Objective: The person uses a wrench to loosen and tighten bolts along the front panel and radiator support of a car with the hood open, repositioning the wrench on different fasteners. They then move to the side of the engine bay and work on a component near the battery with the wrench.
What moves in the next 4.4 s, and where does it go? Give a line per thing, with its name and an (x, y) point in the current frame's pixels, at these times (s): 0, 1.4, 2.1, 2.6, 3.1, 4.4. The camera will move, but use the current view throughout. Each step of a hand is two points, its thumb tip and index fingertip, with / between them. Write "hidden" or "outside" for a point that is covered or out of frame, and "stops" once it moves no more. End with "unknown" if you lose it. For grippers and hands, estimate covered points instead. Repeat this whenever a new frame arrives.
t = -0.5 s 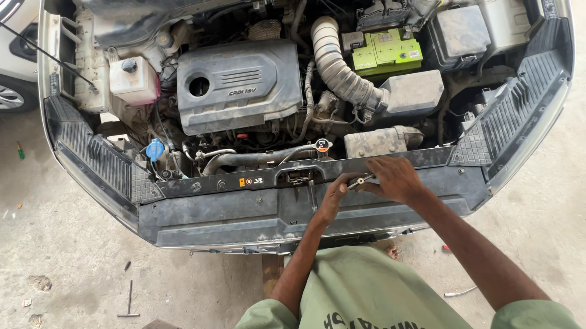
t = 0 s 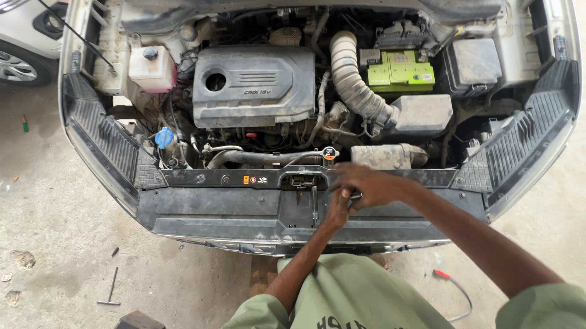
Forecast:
metal T-handle socket wrench: (353, 196) (367, 177) (357, 213) (350, 203) (485, 203) (460, 178)
left hand: (344, 190)/(360, 187) (385, 167)/(367, 175) (390, 229)/(371, 205) (373, 180)/(374, 191) (393, 204)/(387, 201) (440, 204)/(438, 196)
right hand: (352, 214)/(330, 189) (353, 209)/(349, 195) (343, 200)/(351, 197) (350, 195)/(344, 211) (500, 195)/(484, 205) (455, 174)/(458, 194)

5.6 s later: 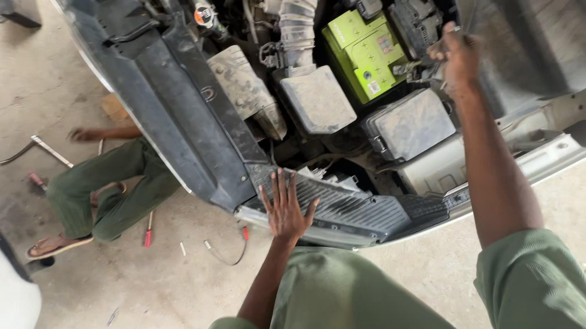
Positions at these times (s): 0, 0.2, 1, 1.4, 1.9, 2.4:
metal T-handle socket wrench: (453, 46) (465, 41) (471, 45) (457, 31) (437, 42) (459, 38)
left hand: (317, 199)/(290, 174) (318, 200)/(291, 174) (314, 197)/(281, 183) (309, 197)/(283, 185) (427, 55)/(422, 37) (441, 67)/(433, 55)
right hand: (451, 23)/(452, 52) (457, 20)/(461, 48) (444, 13)/(454, 38) (458, 1)/(439, 15) (429, 44)/(426, 28) (460, 8)/outside

